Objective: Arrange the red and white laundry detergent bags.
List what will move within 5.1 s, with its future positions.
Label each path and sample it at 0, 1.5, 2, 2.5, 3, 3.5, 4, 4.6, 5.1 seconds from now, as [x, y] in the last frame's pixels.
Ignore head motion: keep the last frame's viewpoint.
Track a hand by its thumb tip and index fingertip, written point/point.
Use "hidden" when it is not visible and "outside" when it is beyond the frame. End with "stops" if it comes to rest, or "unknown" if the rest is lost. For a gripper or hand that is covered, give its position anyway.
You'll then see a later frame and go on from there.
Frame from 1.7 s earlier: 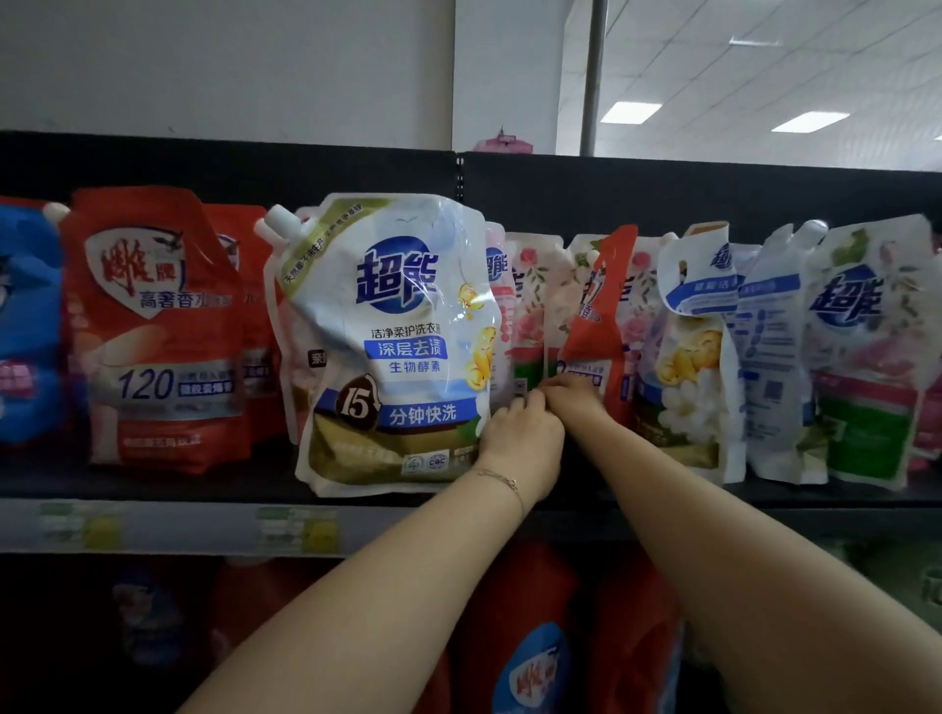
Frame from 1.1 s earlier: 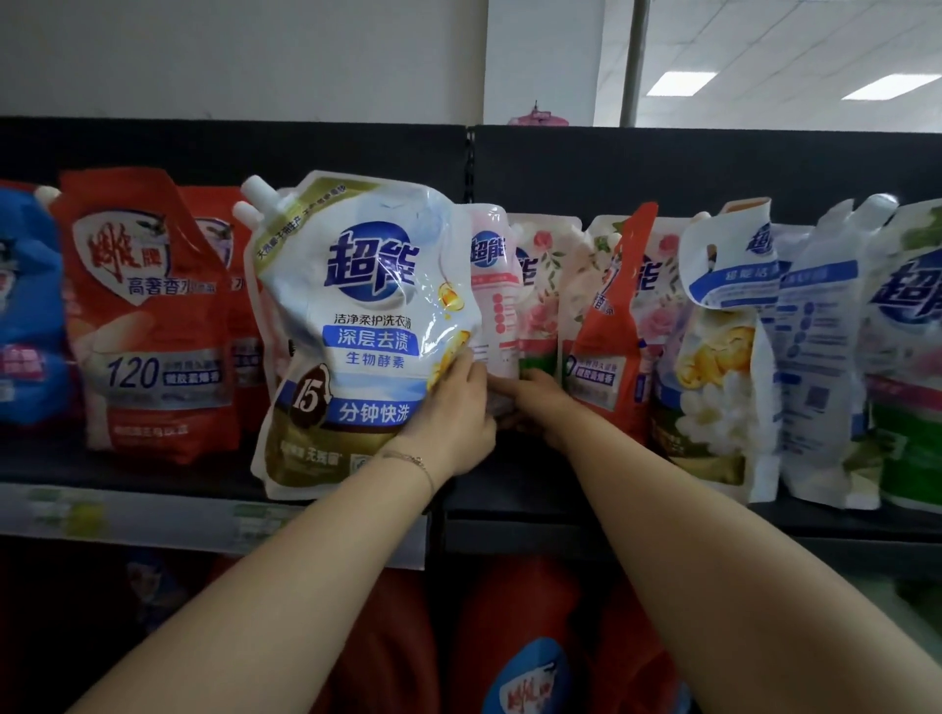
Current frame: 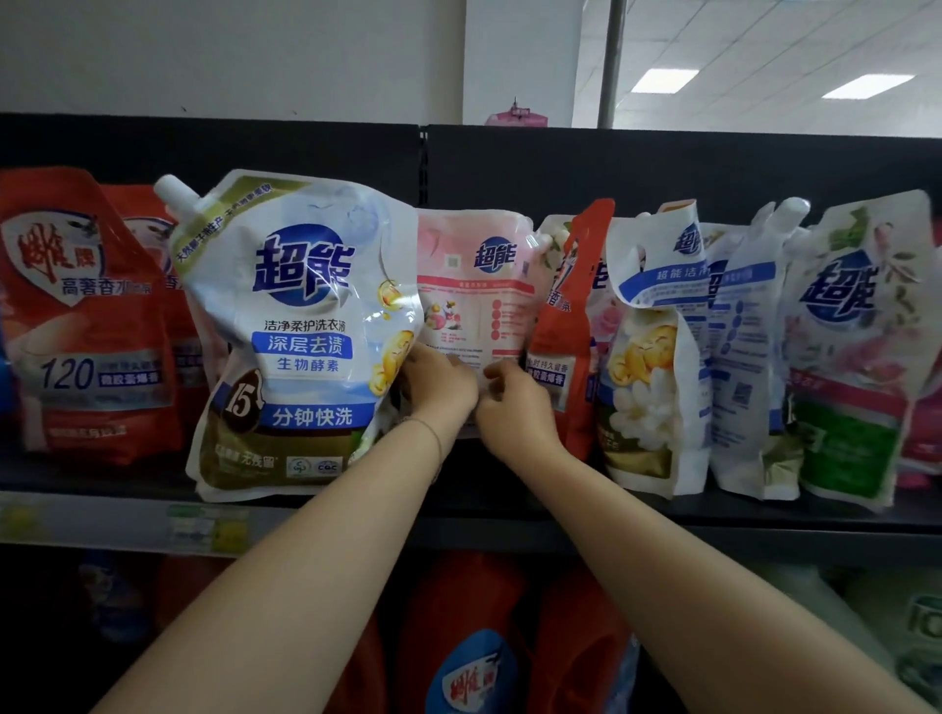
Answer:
red detergent pouch: [568, 331] [568, 331] [568, 331] [568, 331] [568, 331] [556, 327] [546, 341] [545, 350] [374, 308]
left hand: [451, 359]/[418, 342] [485, 402]/[464, 392] [488, 370]/[499, 371] [480, 350]/[493, 379] [449, 355]/[460, 362] [478, 357]/[484, 379] [511, 375]/[529, 387] [508, 371]/[549, 395] unknown
right hand: [486, 395]/[482, 366] [485, 370]/[492, 354] [492, 363]/[497, 362] [504, 337]/[487, 338] [483, 350]/[474, 360] [526, 405]/[532, 435] [526, 431]/[547, 456] [542, 416]/[549, 463] [316, 463]/[328, 554]

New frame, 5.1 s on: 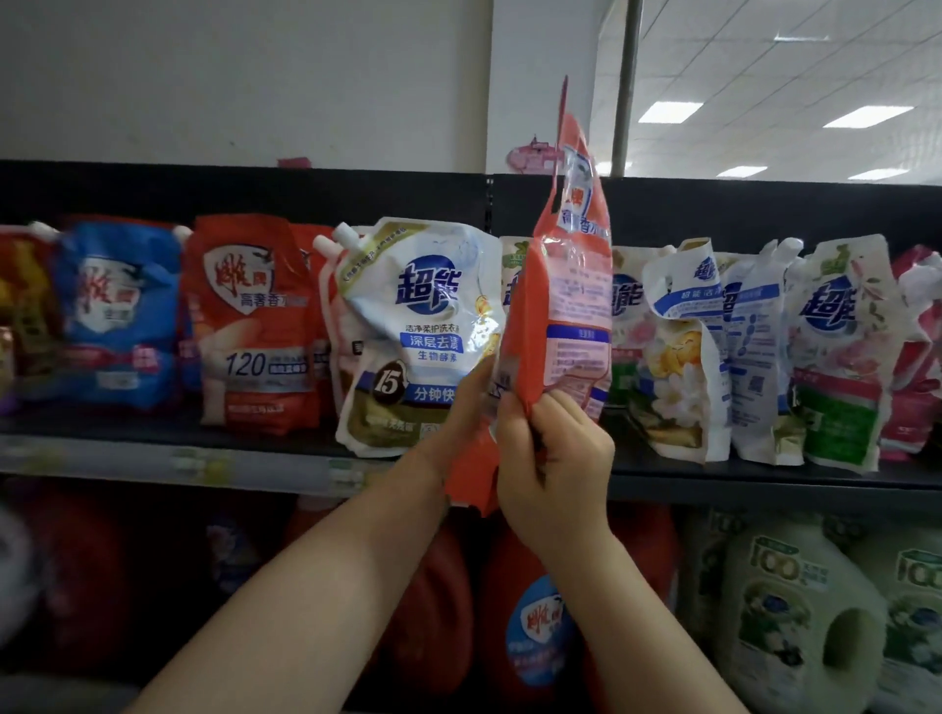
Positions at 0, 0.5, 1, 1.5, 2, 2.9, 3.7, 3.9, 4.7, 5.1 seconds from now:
red detergent pouch: [548, 309] [253, 314] [242, 297] [315, 329] [336, 322] [320, 323] [283, 329] stops
right hand: [519, 394]/[522, 448] [227, 397]/[248, 439] [243, 350]/[261, 383] [270, 355]/[294, 314] [235, 414]/[254, 332] [205, 415]/[206, 332] [343, 383]/[368, 398] [445, 389]/[470, 406] [747, 440]/[785, 469] [847, 422]/[889, 461]

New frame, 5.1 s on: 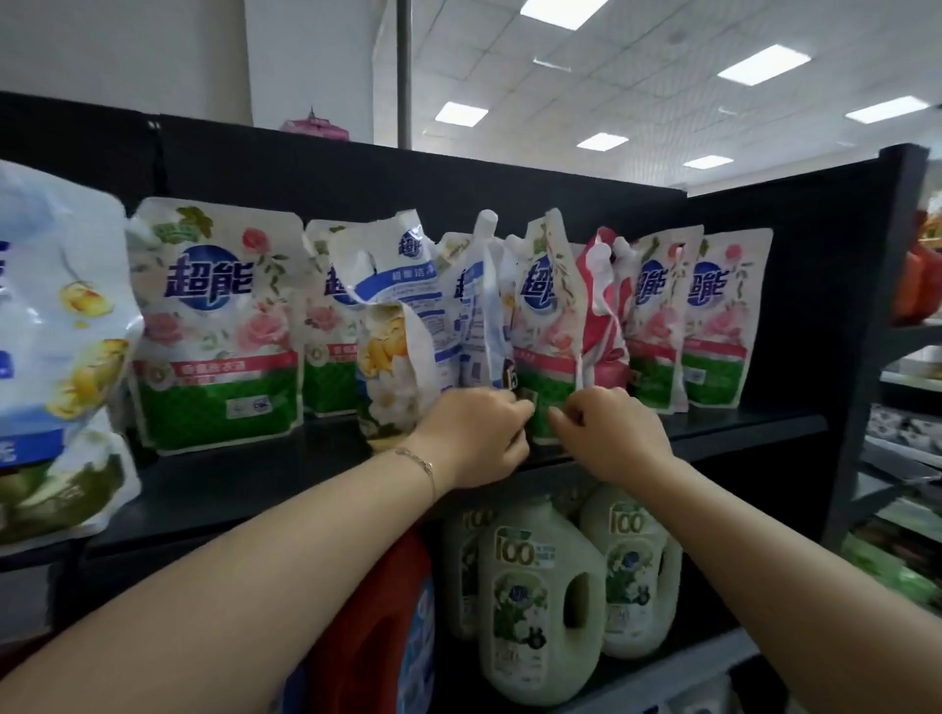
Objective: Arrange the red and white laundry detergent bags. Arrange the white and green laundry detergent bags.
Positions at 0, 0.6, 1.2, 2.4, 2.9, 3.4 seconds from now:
white and green rose-print pouch: [546, 324] [557, 329] [557, 315] [229, 335] [233, 330] [246, 322]
left hand: [536, 421]/[522, 418] [538, 370]/[532, 384] [522, 343]/[559, 356] [180, 399]/[109, 358] [181, 417]/[178, 407] [220, 395]/[172, 389]
right hand: [546, 402]/[579, 437] [582, 352]/[589, 387] [621, 330]/[622, 371] [254, 412]/[314, 377] [254, 415]/[275, 438] [239, 446]/[245, 404]

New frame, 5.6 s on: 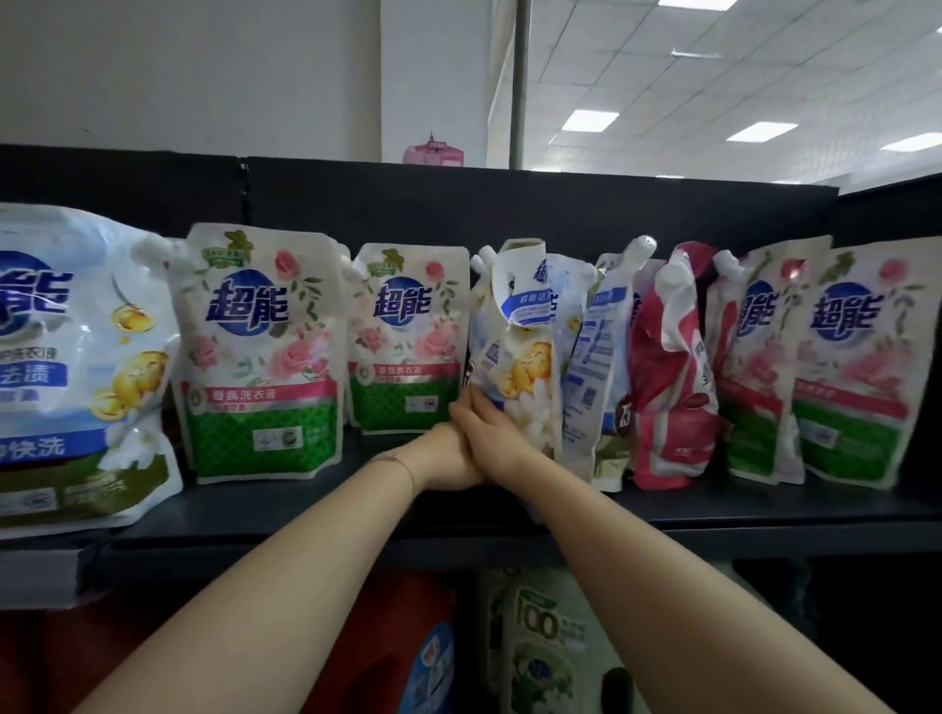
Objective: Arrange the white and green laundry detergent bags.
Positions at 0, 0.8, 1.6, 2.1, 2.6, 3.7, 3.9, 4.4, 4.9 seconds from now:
white and green rose-print pouch: [765, 358] [765, 358] [807, 356] [736, 331] [419, 314] [408, 355] [420, 351] [422, 342] [420, 342]
right hand: [449, 400]/[457, 382] [739, 423]/[766, 451] [803, 374]/[837, 425] [734, 336]/[778, 422] [471, 364]/[517, 415] [401, 457]/[382, 395] [413, 446]/[397, 389] [409, 427]/[399, 381] [413, 450]/[457, 347]

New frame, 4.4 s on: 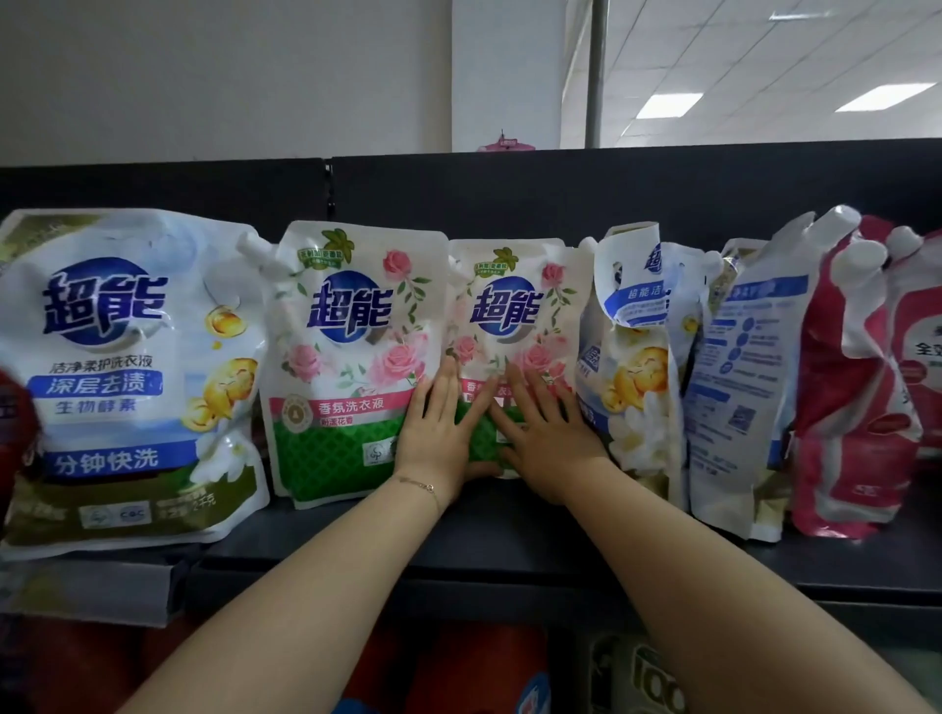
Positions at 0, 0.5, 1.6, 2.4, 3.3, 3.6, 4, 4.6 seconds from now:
white and green rose-print pouch: [353, 358] [353, 358] [353, 358] [369, 344] [343, 350] stops
crumpled white, blue and gold pouch: [630, 361] [630, 361] [762, 369] [730, 372] stops
left hand: [507, 456]/[493, 367] [510, 458]/[485, 361] [547, 461]/[535, 368] [356, 440]/[330, 421] [676, 465]/[679, 413] outside outside outside
right hand: [498, 442]/[485, 389] [504, 469]/[556, 351] [608, 460]/[607, 402] [357, 471]/[352, 431] [678, 444]/[695, 447] outside outside outside

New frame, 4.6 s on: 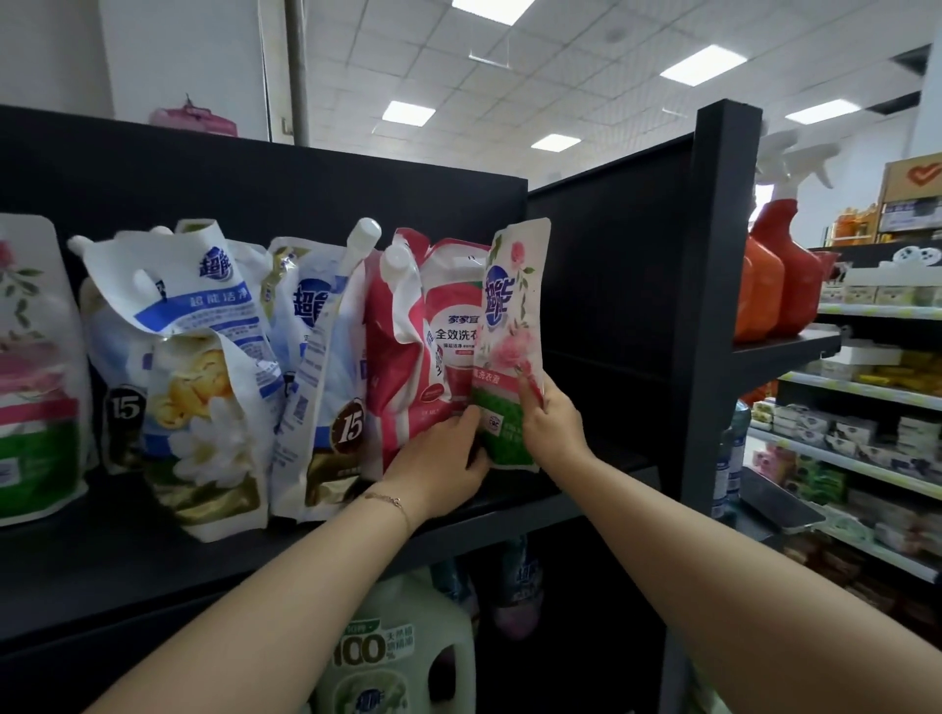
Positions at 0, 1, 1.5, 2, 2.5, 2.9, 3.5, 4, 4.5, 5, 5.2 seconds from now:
white and green rose-print pouch: [511, 342] [326, 306] outside outside outside outside outside outside stops
crumpled white, blue and gold pouch: [199, 380] [199, 380] [199, 380] [199, 380] [199, 380] [199, 380] [199, 380] [193, 367] [231, 362] [206, 373] [198, 365]
left hand: [490, 446]/[486, 431] [312, 367]/[377, 359] outside outside outside outside outside [109, 417]/[100, 415] [182, 365]/[210, 369] [110, 365]/[138, 400] [97, 380]/[83, 423]
right hand: [515, 368]/[513, 355] [317, 404]/[326, 323] outside outside/[16, 453] outside/[48, 427] outside outside [157, 435]/[176, 404] [148, 444]/[265, 371] [143, 453]/[229, 377] [171, 432]/[254, 368]

